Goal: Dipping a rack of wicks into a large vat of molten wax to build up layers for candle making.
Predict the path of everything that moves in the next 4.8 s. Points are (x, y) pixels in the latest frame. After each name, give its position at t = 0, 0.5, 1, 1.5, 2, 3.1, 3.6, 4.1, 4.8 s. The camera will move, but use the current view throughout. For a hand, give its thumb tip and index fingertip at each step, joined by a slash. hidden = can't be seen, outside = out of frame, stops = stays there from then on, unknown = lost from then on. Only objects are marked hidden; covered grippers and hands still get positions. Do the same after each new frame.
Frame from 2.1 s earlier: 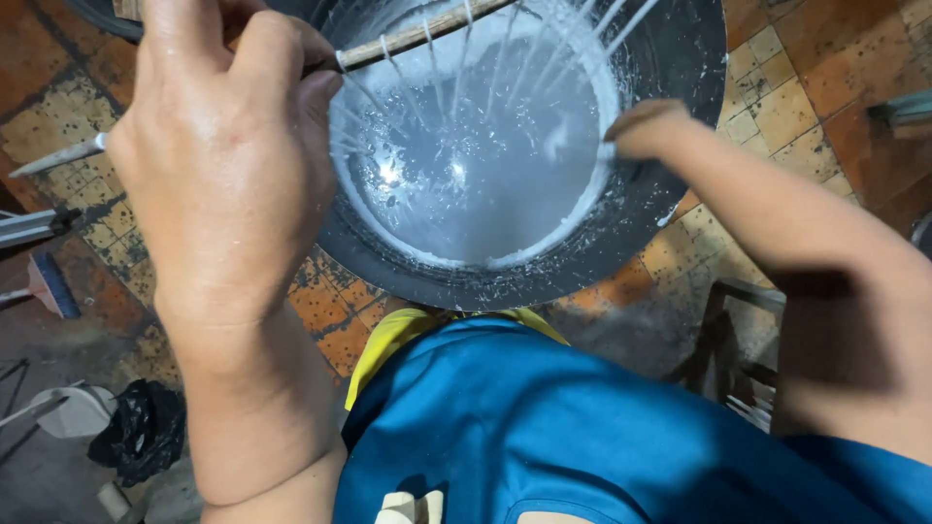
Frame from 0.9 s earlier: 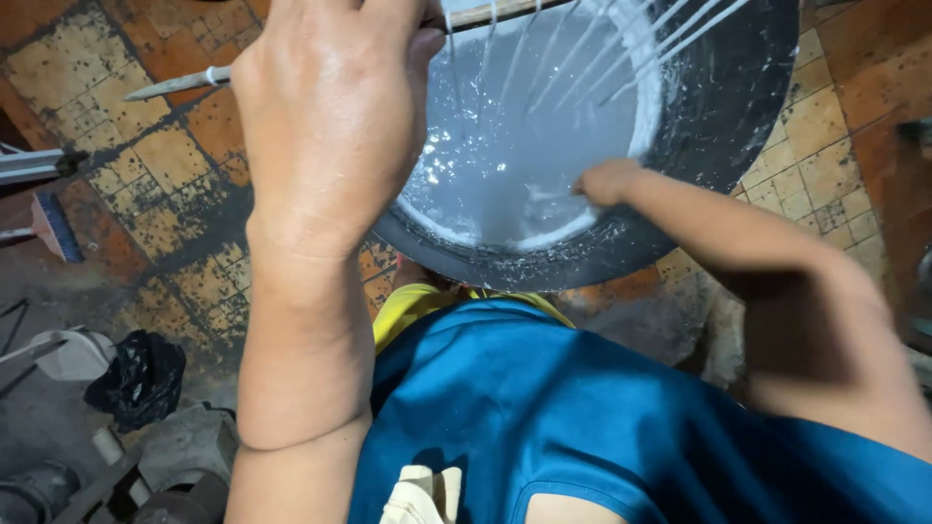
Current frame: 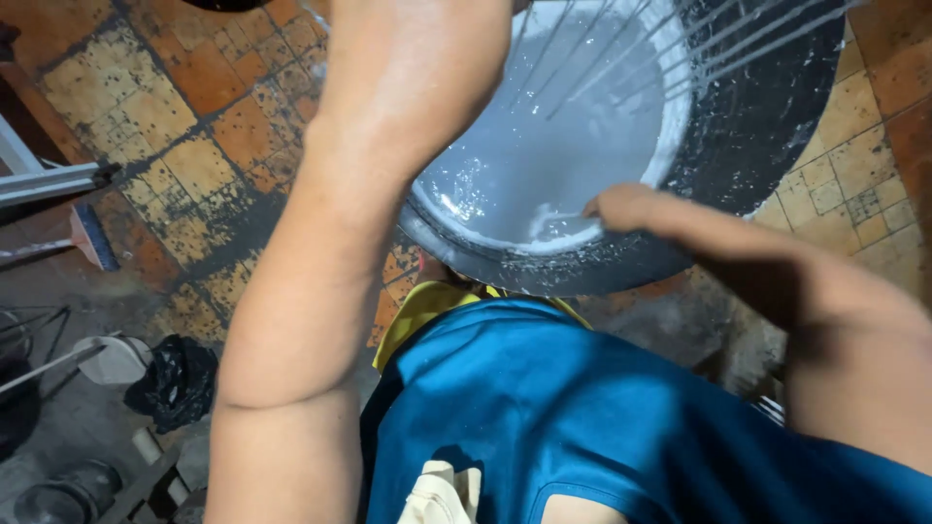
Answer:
wooden rod with hanging wicks: (582, 41) (576, 22) (556, 105) (520, 131) (516, 119) outside hidden hidden (523, 133)
wax-coated metal ladle: (559, 218) (451, 142) (579, 233) (584, 225) (587, 206) (840, 105) (873, 113) (882, 128) (861, 150)
left hand: (428, 5)/outside outside (525, 98)/(508, 94) (505, 126)/(503, 130) (502, 118)/(498, 121) outside unknown
right hand: (598, 219)/(590, 217) (489, 176)/(488, 173) (629, 294)/(613, 270) (627, 304)/(617, 277) (632, 302)/(622, 271) (717, 218)/(717, 206) (729, 213)/(721, 206) (731, 221)/(722, 213) (725, 231)/(716, 216)

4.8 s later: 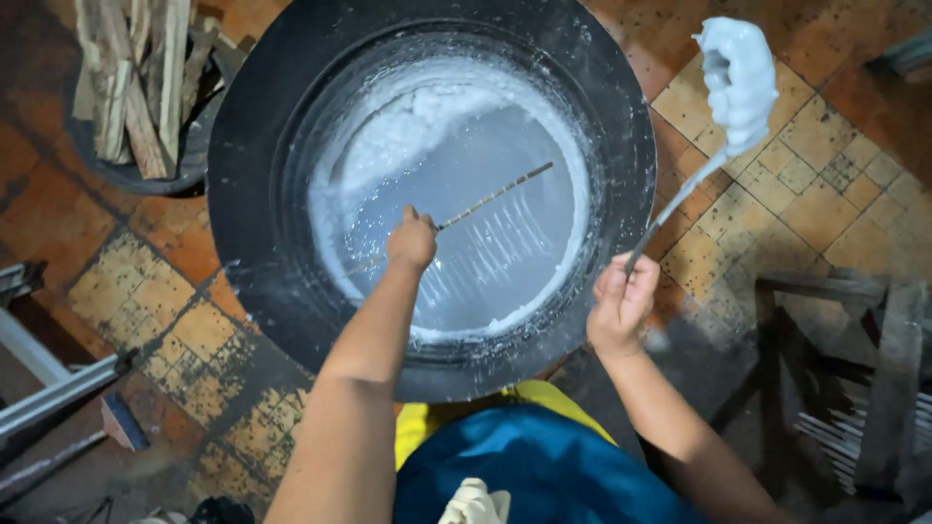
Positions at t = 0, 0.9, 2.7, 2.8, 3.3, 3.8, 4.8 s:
wooden rod with hanging wicks: (444, 227) (448, 209) hidden (373, 133) (444, 221) (448, 222) hidden
wax-coated metal ladle: (708, 169) (701, 173) (712, 144) (714, 148) (699, 166) (702, 160) (692, 136)
right hand: (622, 275)/(615, 262) (611, 268)/(613, 261) (631, 274)/(615, 256) (632, 281)/(616, 260) (624, 284)/(612, 258) (618, 279)/(609, 250) (623, 262)/(611, 243)

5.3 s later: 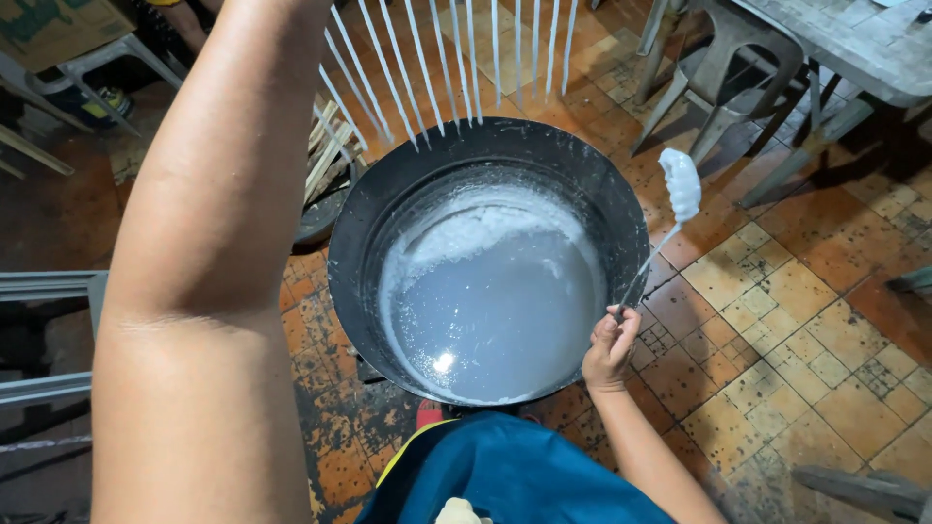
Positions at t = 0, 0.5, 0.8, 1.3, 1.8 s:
wooden rod with hanging wicks: hidden (447, 85) (462, 233) (475, 294) (463, 260)
wax-coated metal ladle: (668, 236) (672, 241) (671, 245) (675, 251) (782, 413)
right hand: (614, 321)/(608, 312) (611, 325)/(608, 317) (612, 331)/(606, 322) (613, 333)/(607, 323) (647, 462)/(651, 440)

